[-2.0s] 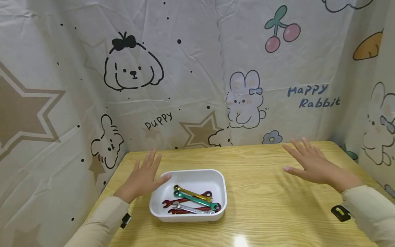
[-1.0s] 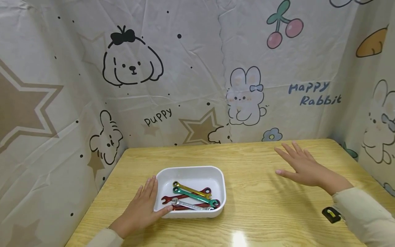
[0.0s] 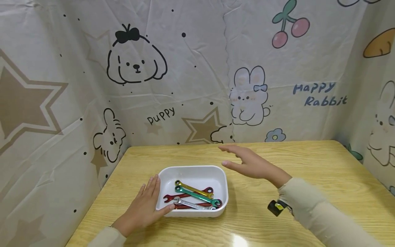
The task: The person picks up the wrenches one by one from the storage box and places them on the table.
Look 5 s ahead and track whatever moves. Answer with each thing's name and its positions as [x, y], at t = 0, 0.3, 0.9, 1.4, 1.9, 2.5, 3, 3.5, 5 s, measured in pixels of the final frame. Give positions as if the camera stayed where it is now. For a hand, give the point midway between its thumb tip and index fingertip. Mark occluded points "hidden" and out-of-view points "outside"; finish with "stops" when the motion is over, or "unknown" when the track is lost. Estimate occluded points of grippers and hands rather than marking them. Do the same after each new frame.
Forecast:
gold wrench: [194, 190] [194, 190] [194, 190] [194, 190] [190, 188] [190, 188] [190, 188] [189, 187] [248, 183]
right hand: [219, 154] [198, 164] [186, 180] [188, 185] [191, 187] [192, 188] [193, 188] [190, 186] [245, 178]

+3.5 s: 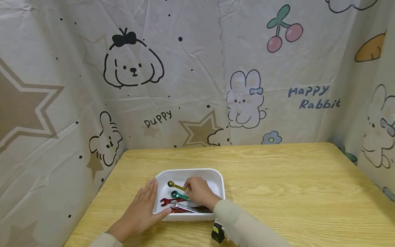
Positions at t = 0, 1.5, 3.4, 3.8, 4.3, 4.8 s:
gold wrench: [185, 189] [245, 185] hidden [246, 195] stops
right hand: [187, 189] [242, 180] unknown

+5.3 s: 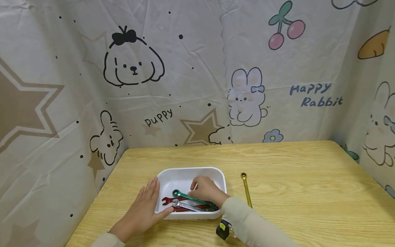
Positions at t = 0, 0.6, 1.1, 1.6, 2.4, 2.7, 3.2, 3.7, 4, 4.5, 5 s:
green wrench: [196, 200] [194, 198] [194, 198] [194, 198] [193, 196] [192, 195] [193, 190] [204, 182] [219, 176] [249, 178] [259, 187]
right hand: [190, 192] [192, 197] [192, 197] [193, 197] [189, 194] [186, 192] [187, 186] [198, 175] [214, 170] [243, 171] [254, 180]

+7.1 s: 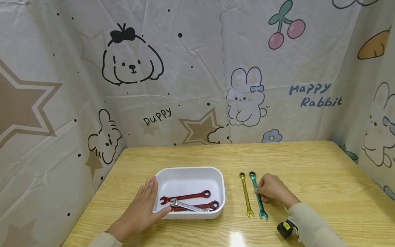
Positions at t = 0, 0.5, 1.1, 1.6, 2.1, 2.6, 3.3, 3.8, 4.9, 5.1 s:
right hand: [255, 190] [255, 190] [252, 181] [223, 167] [192, 179] [184, 188] [187, 194] stops

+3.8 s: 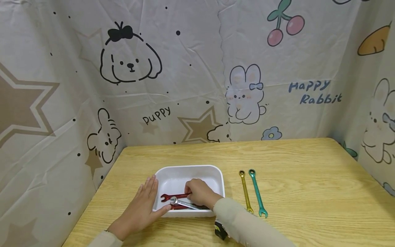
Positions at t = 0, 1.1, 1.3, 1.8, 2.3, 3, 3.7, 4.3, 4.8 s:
red wrench: [186, 196] [187, 194] [186, 194] [187, 189] [190, 179] [209, 169] [242, 169] [267, 179] [271, 190]
right hand: [188, 194] [190, 194] [189, 194] [190, 189] [191, 180] [207, 169] [238, 166] [262, 177] [267, 186]

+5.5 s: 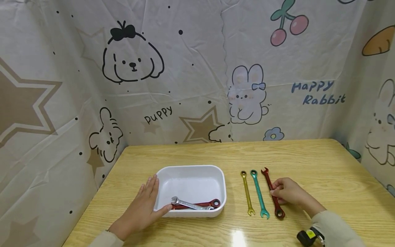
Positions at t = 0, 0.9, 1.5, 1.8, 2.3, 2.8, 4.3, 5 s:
right hand: [269, 189] [271, 192] [271, 192] [271, 192] [271, 192] [265, 180] [184, 200] [188, 202]

